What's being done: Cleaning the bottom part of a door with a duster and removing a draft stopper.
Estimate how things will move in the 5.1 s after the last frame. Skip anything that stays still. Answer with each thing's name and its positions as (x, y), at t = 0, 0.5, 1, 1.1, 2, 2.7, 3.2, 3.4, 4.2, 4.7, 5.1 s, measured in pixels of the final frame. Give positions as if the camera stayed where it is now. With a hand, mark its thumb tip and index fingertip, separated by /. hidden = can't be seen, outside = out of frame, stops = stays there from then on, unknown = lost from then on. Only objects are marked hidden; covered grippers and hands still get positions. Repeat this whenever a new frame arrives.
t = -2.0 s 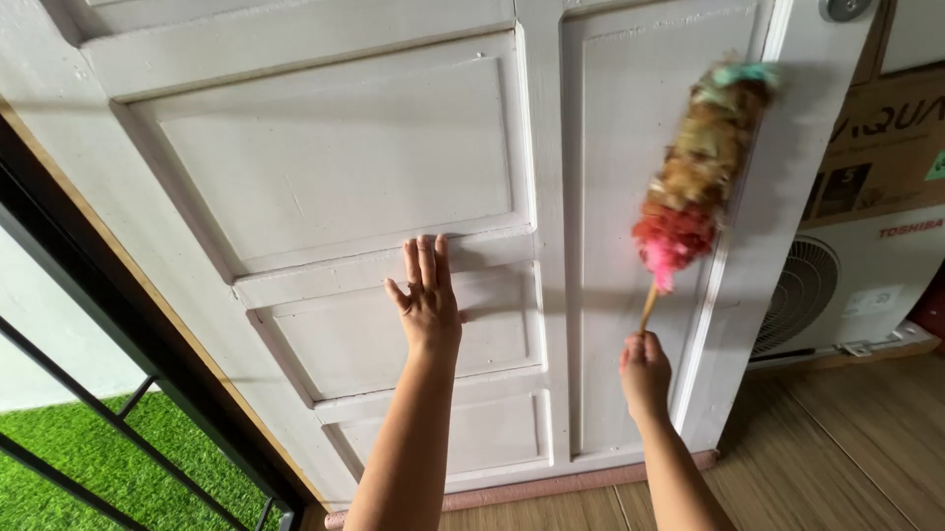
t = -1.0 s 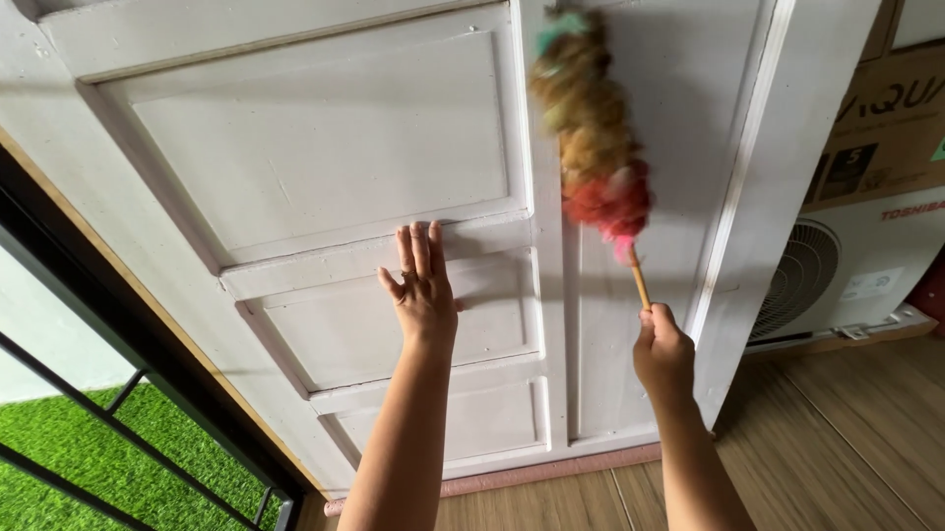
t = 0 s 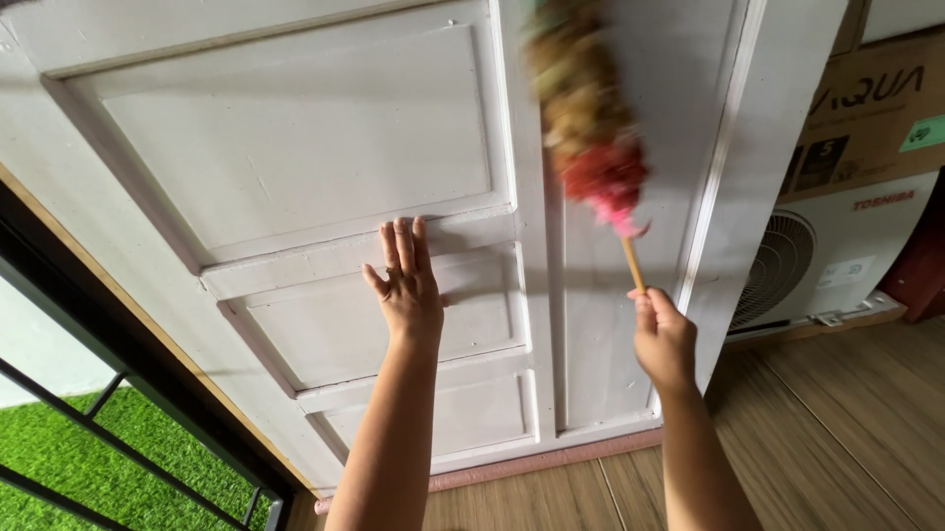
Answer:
multicolored feather duster: (592, 136) (706, 126) (686, 319) (687, 304) (685, 279) (724, 93) (582, 128) (705, 120) (601, 229) (604, 239) (578, 246)
right hand: (639, 299)/(632, 294) (693, 292)/(679, 289) (673, 420)/(675, 413) (676, 407)/(670, 409) (670, 383)/(661, 394) (677, 250)/(663, 255) (603, 269)/(604, 274) (646, 270)/(636, 276) (616, 341)/(617, 344) (607, 346)/(608, 353) (582, 355)/(580, 365)

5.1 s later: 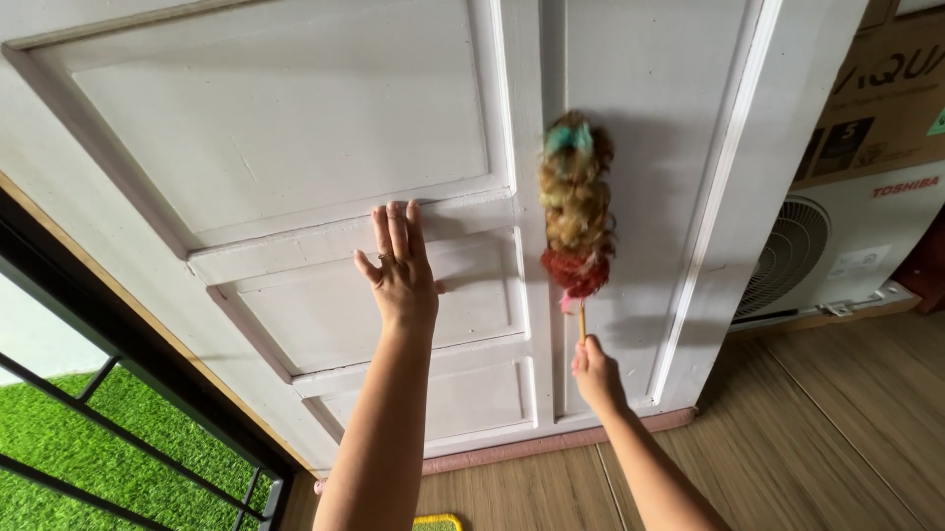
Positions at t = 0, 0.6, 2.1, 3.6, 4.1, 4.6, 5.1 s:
multicolored feather duster: (577, 236) (578, 125) (609, 111) (580, 250) (566, 206) (569, 320) (630, 199)
right hand: (579, 346)/(577, 355) (591, 296)/(582, 289) (659, 289)/(652, 284) (594, 355)/(598, 359) (580, 335)/(578, 339) (576, 407)/(579, 412) (619, 331)/(618, 330)

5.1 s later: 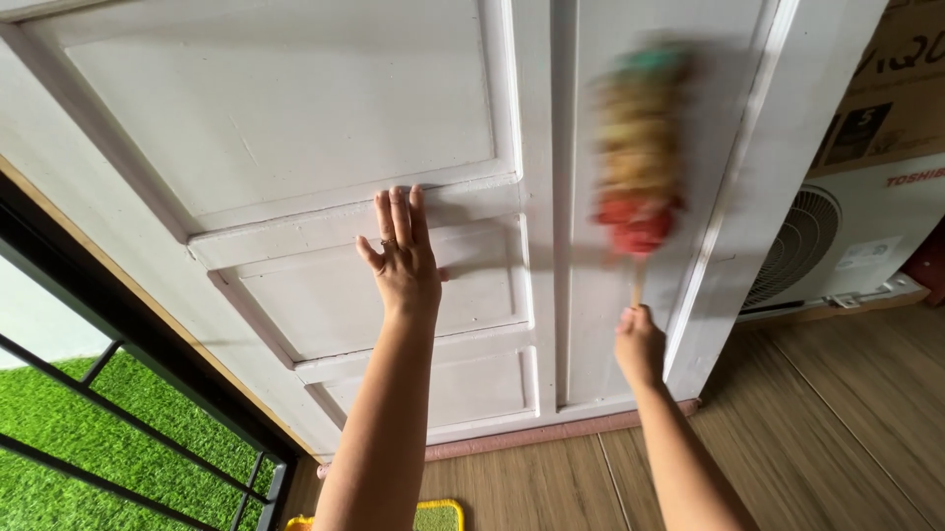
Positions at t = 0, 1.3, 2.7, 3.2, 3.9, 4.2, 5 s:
multicolored feather duster: (639, 183) (685, 273) (726, 239) (660, 338) (665, 280) (606, 276) (582, 315)
right hand: (625, 316)/(623, 316) (640, 373)/(640, 380) (694, 325)/(693, 317) (620, 405)/(618, 402) (665, 355)/(659, 340) (637, 343)/(631, 332) (589, 369)/(582, 367)

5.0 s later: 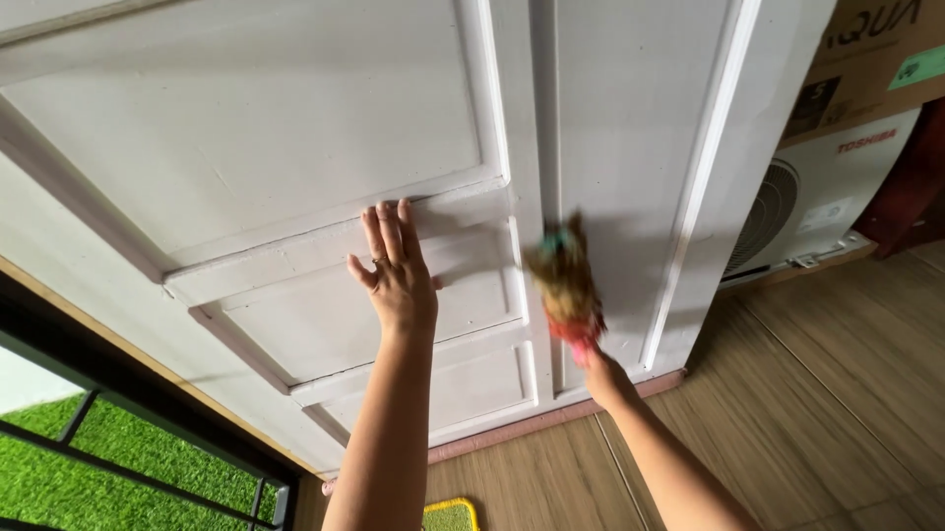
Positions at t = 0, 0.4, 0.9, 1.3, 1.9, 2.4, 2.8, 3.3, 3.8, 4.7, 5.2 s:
multicolored feather duster: (569, 298) (637, 377) (586, 279) (565, 291) (613, 244) (651, 194) (621, 252) (647, 225) (598, 211) (598, 180) (594, 151)
right hand: (581, 350)/(574, 349) (710, 374)/(716, 386) (619, 236)/(621, 238) (570, 238)/(575, 236) (680, 182)/(684, 186) (661, 273)/(652, 266) (613, 330)/(613, 325) (608, 309)/(606, 304) (607, 298)/(606, 293) (611, 284)/(608, 279) (607, 259)/(607, 252)

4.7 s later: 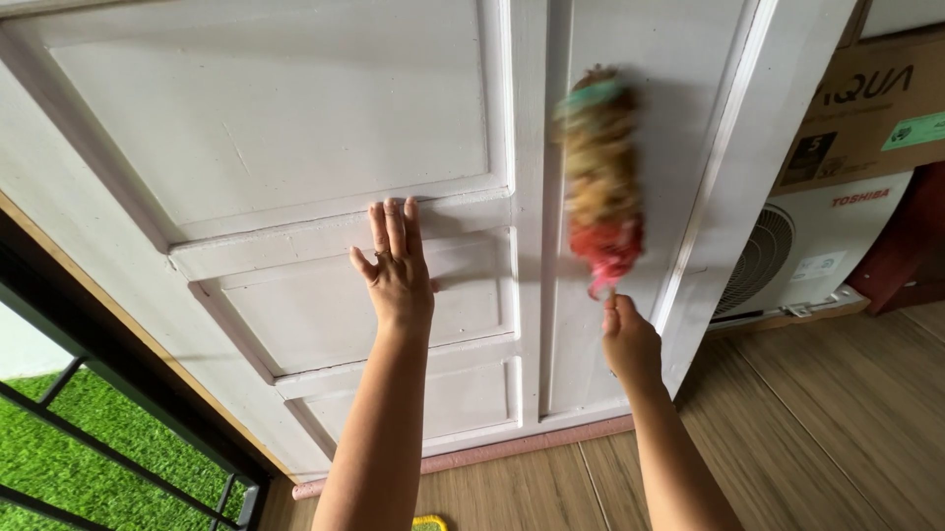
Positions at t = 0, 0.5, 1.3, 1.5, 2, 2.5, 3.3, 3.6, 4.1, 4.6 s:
multicolored feather duster: (604, 207) (603, 178) (609, 105) (697, 96) (668, 111) (611, 174) (668, 307) (675, 360) (652, 267) (609, 398)
left hand: (431, 282)/(408, 204) (428, 280)/(409, 207) (423, 277)/(413, 208) (406, 269)/(413, 207) (398, 265)/(410, 205) (420, 272)/(405, 203) (420, 276)/(403, 202) (425, 283)/(404, 206) (420, 283)/(399, 207) (437, 281)/(412, 206)
right hand: (611, 308)/(609, 304) (609, 283)/(609, 276) (617, 224)/(624, 215) (639, 219)/(644, 214) (629, 229)/(632, 222) (621, 265)/(625, 258) (655, 388)/(658, 371) (666, 436)/(667, 415) (602, 344)/(601, 347) (542, 443)/(540, 444)

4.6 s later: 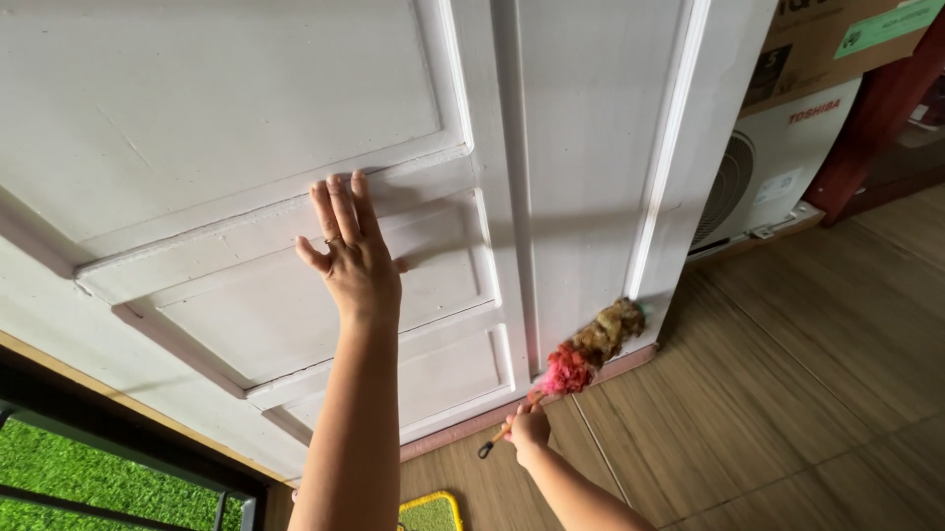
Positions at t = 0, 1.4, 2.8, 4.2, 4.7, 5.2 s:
multicolored feather duster: (580, 355) (595, 356) (592, 382) (590, 351) (605, 347) (559, 356)
left hand: (394, 258)/(353, 177) (365, 236)/(350, 176) (389, 263)/(346, 176) (388, 255)/(351, 171) stops
right hand: (520, 406)/(518, 408) (528, 396)/(522, 400) (637, 389)/(633, 399) (608, 344)/(624, 350) (621, 313)/(640, 340) (583, 323)/(598, 329)

